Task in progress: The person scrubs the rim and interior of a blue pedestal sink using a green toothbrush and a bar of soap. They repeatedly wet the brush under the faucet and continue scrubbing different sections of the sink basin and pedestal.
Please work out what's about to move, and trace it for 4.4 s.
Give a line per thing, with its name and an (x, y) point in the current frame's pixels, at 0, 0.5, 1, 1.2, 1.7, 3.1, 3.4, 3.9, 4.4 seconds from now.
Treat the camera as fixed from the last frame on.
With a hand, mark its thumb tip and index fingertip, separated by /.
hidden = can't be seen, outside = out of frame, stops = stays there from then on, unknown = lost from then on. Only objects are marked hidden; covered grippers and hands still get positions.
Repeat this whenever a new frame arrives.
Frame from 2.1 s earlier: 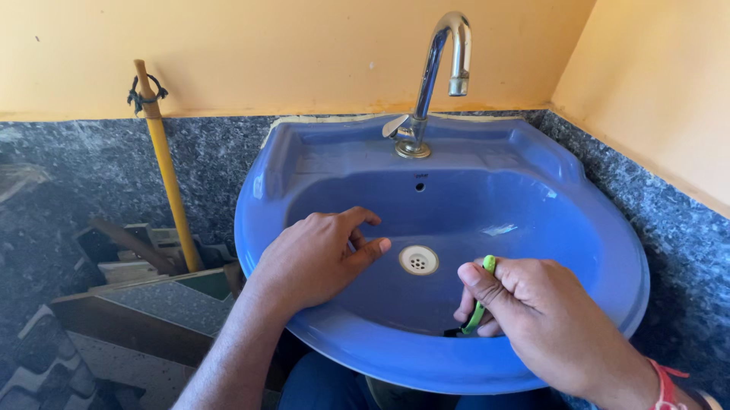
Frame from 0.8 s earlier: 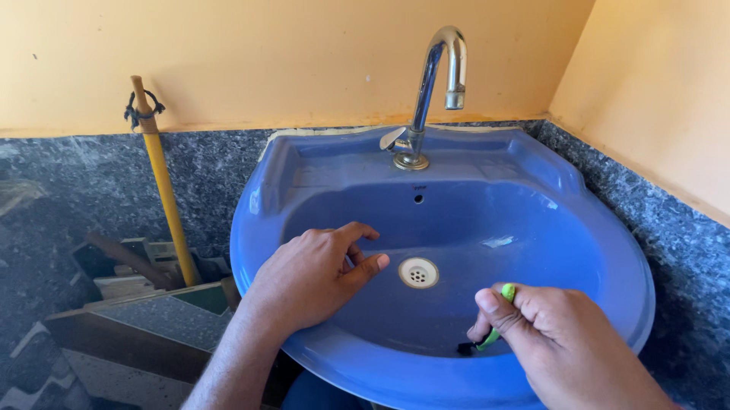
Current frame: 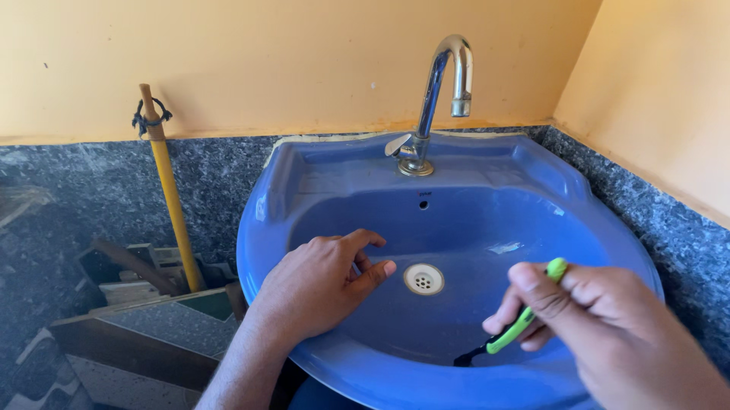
green and black toothbrush: (510, 334) (465, 343) (477, 332) (450, 335) (469, 327) (456, 319) (422, 328) (413, 324) (412, 297)
left hand: (394, 268)/(378, 247) (395, 268)/(380, 248) (395, 266)/(379, 248) (395, 266)/(379, 245) (395, 268)/(379, 247) (392, 267)/(375, 246) (392, 266)/(375, 247) (387, 258)/(373, 247) (382, 254)/(374, 248)
right hand: (527, 278)/(515, 312) (451, 301)/(463, 342) (475, 278)/(478, 324) (438, 294)/(449, 340) (475, 261)/(466, 308) (465, 257)/(452, 306) (412, 286)/(423, 331) (407, 276)/(410, 316) (413, 230)/(401, 287)

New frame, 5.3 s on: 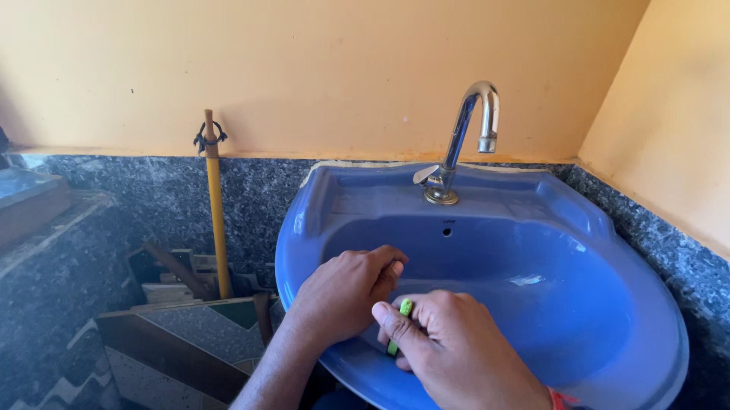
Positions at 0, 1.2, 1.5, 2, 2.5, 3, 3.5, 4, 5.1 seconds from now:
green and black toothbrush: (394, 344) (379, 316) (376, 323) (367, 318) (360, 283) (350, 301) (459, 256) (514, 204) (524, 213)
left hand: (400, 269)/(395, 266) (335, 222)/(346, 218) (336, 223)/(346, 219) (333, 224)/(344, 218) (332, 222)/(344, 217) (329, 224)/(340, 219) (361, 243)/(354, 238) (439, 175)/(420, 182) (428, 164)/(411, 184)
right hand: (378, 312)/(398, 348) (369, 276)/(364, 299) (360, 281)/(368, 313) (344, 281)/(369, 315) (335, 276)/(359, 310) (334, 265)/(354, 302) (472, 210)/(463, 243) (571, 179)/(543, 196) (576, 183)/(549, 203)

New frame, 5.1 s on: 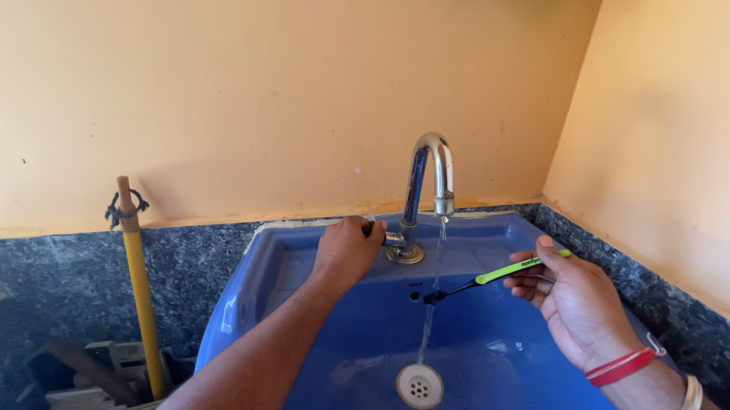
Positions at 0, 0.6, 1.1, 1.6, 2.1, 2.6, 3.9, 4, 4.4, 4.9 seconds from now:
green and black toothbrush: (495, 274) (497, 276) (494, 277) (495, 277) (495, 274) (489, 283) (491, 245) (487, 246) (491, 264) (494, 248)
chrome faucet handle: (374, 229) (374, 229) (376, 228) (379, 228) (386, 234) (385, 237) (388, 225) (388, 222) (390, 213) (397, 225)
left hand: (384, 223)/(368, 245) (383, 228)/(370, 240) (383, 229)/(368, 238) (385, 232)/(370, 229) (384, 242)/(383, 230) (384, 245)/(384, 231) (385, 238)/(382, 230) (385, 236)/(383, 232) (383, 240)/(384, 228) (383, 240)/(387, 223)
right hand: (547, 239)/(521, 262) (550, 241)/(525, 261) (545, 241)/(524, 261) (548, 241)/(525, 260) (549, 238)/(524, 260) (536, 242)/(512, 268) (507, 257)/(506, 247) (500, 261)/(498, 250) (500, 275)/(500, 270) (507, 263)/(508, 253)

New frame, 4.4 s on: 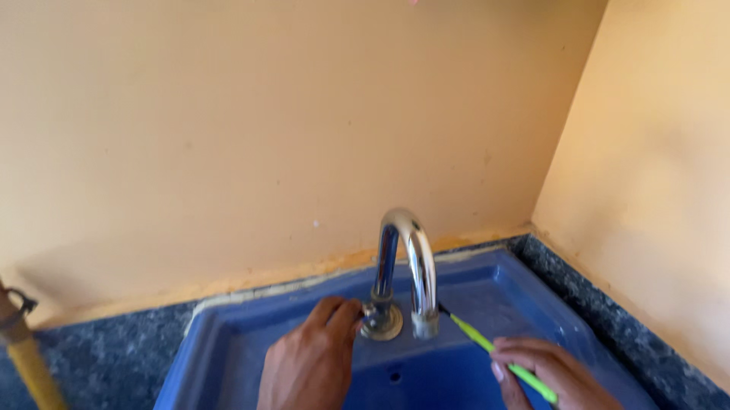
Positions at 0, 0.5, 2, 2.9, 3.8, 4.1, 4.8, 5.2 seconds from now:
green and black toothbrush: (485, 344) (492, 349) outside outside outside outside outside outside
left hand: (357, 326)/(357, 306) (357, 326)/(362, 299) outside outside outside outside outside outside
right hand: (496, 358)/(497, 352) (508, 370)/(509, 358) outside outside outside outside outside outside

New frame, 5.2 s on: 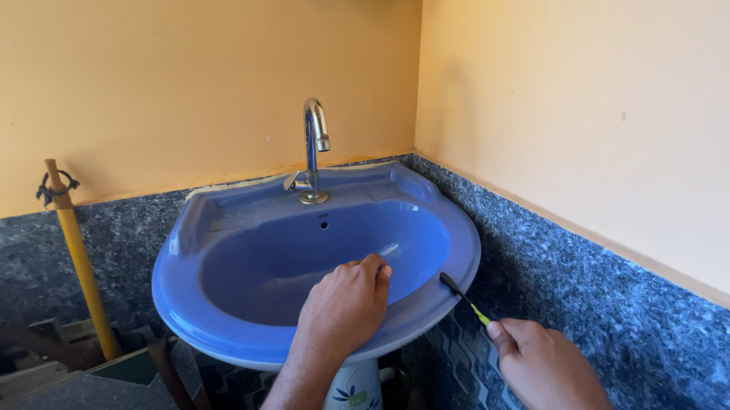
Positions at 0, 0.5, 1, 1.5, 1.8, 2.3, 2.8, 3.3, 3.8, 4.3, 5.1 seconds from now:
green and black toothbrush: (478, 313) (487, 307) (494, 290) (475, 274) (486, 261) (477, 266) (482, 245) (480, 237) (496, 273) (504, 260) (489, 309)
right hand: (491, 329)/(501, 360) (498, 321)/(515, 351) (511, 302)/(533, 330) (498, 280)/(524, 301) (501, 270)/(522, 288) (490, 275)/(494, 274) (498, 252)/(496, 259) (500, 246)/(490, 243) (534, 291)/(510, 280) (514, 273)/(508, 266) (530, 334)/(501, 308)

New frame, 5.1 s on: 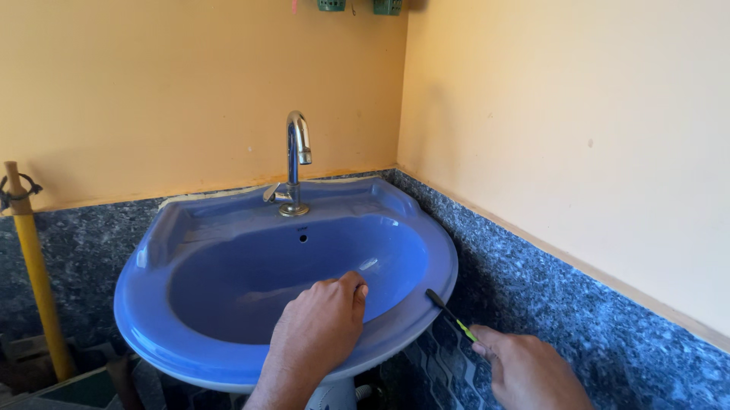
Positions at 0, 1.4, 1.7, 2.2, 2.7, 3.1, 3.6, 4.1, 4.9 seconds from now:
green and black toothbrush: (462, 327) (476, 291) (459, 334) (462, 324) (453, 335) (469, 317) (466, 320) (445, 342) (468, 318)
right hand: (501, 353)/(474, 326) (496, 312)/(485, 298) (497, 364)/(475, 335) (494, 348)/(471, 326) (484, 364)/(465, 335) (494, 346)/(479, 326) (490, 354)/(475, 333) (477, 383)/(459, 349) (495, 346)/(476, 322)

